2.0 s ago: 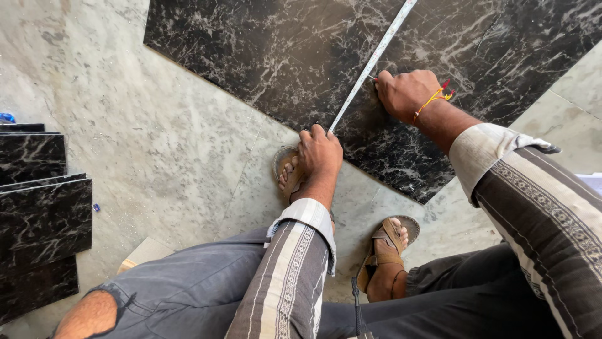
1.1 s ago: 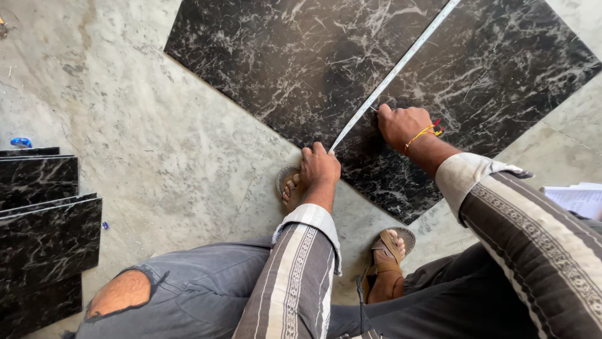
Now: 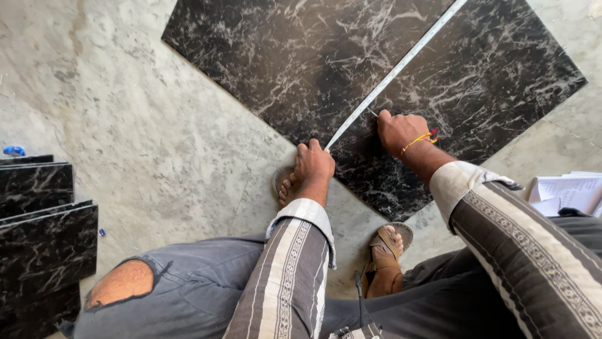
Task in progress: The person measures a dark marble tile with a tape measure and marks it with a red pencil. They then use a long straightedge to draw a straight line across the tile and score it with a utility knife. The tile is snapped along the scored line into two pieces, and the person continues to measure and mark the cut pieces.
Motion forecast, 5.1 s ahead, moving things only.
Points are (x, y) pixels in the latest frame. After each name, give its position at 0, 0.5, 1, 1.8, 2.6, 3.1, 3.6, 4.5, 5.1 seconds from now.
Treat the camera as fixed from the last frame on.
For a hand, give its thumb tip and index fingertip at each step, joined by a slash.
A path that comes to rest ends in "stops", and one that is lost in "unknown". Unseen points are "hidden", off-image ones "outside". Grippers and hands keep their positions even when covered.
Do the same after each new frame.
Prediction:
blue tape measure: (328, 148) (360, 164) (383, 149) (442, 170) (435, 180) (449, 178) (452, 164) (473, 189) (478, 188)
red utility knife: (376, 115) (406, 112) (408, 146) (443, 148) (445, 157) (462, 162) (465, 155) (444, 137) (428, 134)
left hand: (326, 151)/(315, 145) (374, 132)/(378, 136) (383, 117)/(383, 124) (345, 59)/(348, 72) (381, 114)/(373, 112) (405, 169)/(428, 155) (401, 168)/(426, 159) (420, 183)/(435, 168) (436, 178)/(443, 156)
right hand: (380, 121)/(389, 126) (392, 103)/(386, 112) (390, 156)/(386, 147) (427, 155)/(438, 154) (429, 163)/(443, 168) (447, 166)/(459, 172) (444, 161)/(459, 165) (441, 142)/(441, 144) (428, 137)/(430, 145)

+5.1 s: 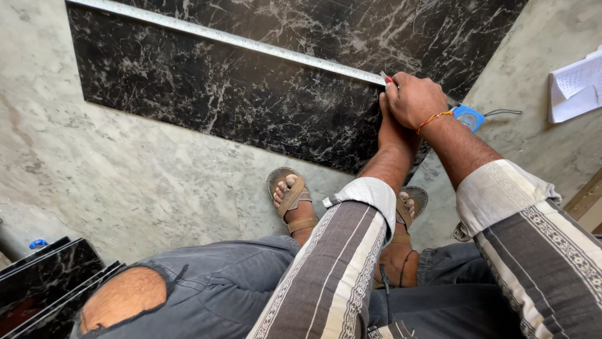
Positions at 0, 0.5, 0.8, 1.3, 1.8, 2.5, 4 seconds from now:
blue tape measure: (468, 119) (465, 121) (463, 122) (462, 123) (462, 122) (370, 75) (469, 92)
red utility knife: (388, 81) (383, 81) (383, 81) (380, 83) (375, 79) hidden (474, 62)
left hand: (418, 124)/(418, 97) (418, 128)/(418, 104) (414, 132)/(415, 109) (411, 137)/(415, 117) (417, 130)/(420, 109) (431, 107)/(424, 83) (383, 140)/(391, 76)
right hand: (389, 85)/(397, 91) (385, 83)/(395, 90) (383, 85)/(393, 90) (380, 86)/(390, 92) (384, 88)/(389, 89) (389, 98)/(399, 85) (448, 69)/(452, 72)

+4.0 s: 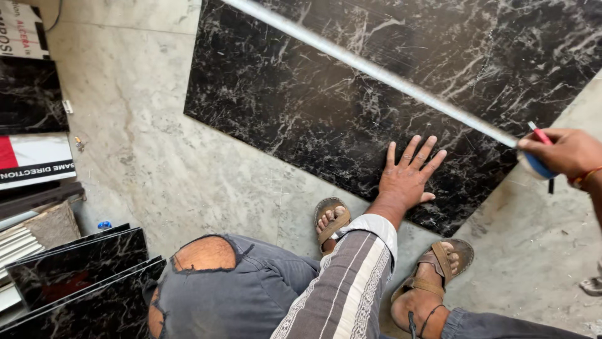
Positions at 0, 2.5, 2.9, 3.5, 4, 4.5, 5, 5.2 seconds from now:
blue tape measure: (534, 164) outside outside outside outside outside outside (601, 72)
red utility knife: (542, 137) hidden outside outside outside outside outside outside
left hand: (439, 196)/(455, 139) (496, 75)/(504, 63) (492, 84)/(489, 78) (497, 84)/(492, 76) (507, 68)/(497, 66) (506, 69)/(524, 44) (485, 86)/(511, 38) (461, 101)/(444, 55)

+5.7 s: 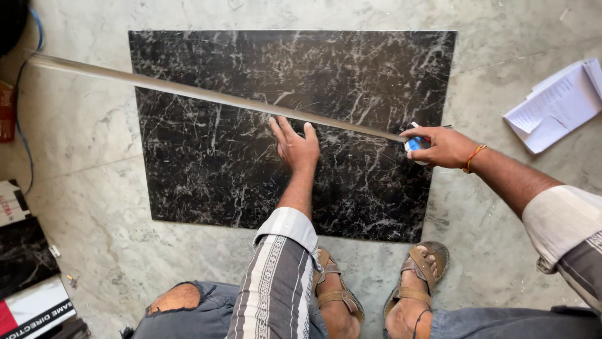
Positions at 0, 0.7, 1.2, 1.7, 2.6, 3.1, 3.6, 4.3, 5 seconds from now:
blue tape measure: (415, 148) (533, 145) hidden hidden (591, 141) stops
red utility knife: (410, 127) (518, 105) outside outside hidden hidden hidden hidden (379, 174)
long white straightedge with red stripes: hidden hidden hidden outside outside outside outside (271, 151) (275, 190)
left hand: (308, 122)/(274, 109) (333, 104)/(296, 67) (335, 65)/(277, 27) (340, 77)/(282, 43) (353, 72)/(297, 44) (360, 56)/(304, 29) (355, 44)/(301, 6) (228, 190)/(212, 190) (227, 201)/(201, 202)
right hand: (410, 156)/(403, 138) (523, 153)/(545, 113) (565, 101)/(585, 71) (450, 9)/outside outside unknown

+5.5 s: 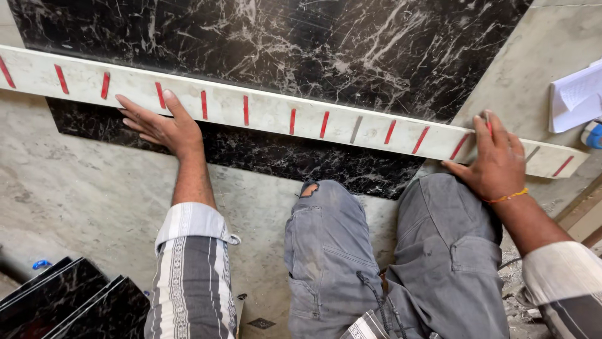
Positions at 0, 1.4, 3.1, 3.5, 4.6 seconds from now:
red utility knife: (488, 122) (495, 140) hidden hidden (491, 145)
long white straightedge with red stripes: (263, 114) (270, 119) (221, 110) (215, 105) (229, 111)
left hand: (164, 90)/(116, 95) (159, 79)/(102, 95) (170, 79)/(113, 97) (180, 72)/(116, 90) (170, 78)/(112, 94)
right hand: (445, 163)/(472, 118) (475, 179)/(483, 141) unknown

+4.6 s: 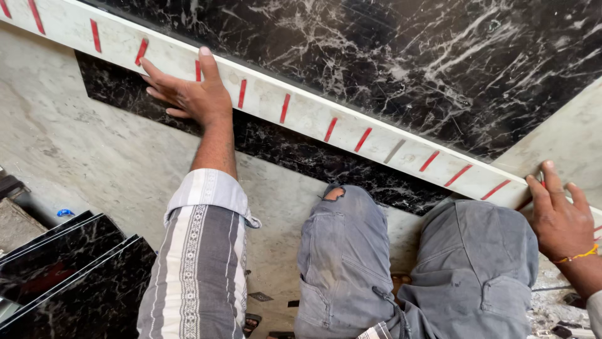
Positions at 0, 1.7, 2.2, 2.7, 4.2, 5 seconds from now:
red utility knife: (543, 181) hidden hidden hidden (435, 143) (298, 76)
long white straightedge with red stripes: (263, 100) (255, 95) (255, 92) (256, 94) (260, 78) (223, 64)
left hand: (205, 53)/(143, 63) (212, 50)/(145, 60) (217, 50)/(149, 58) (217, 52)/(150, 59) (221, 37)/(153, 33) (225, 32)/(138, 28)

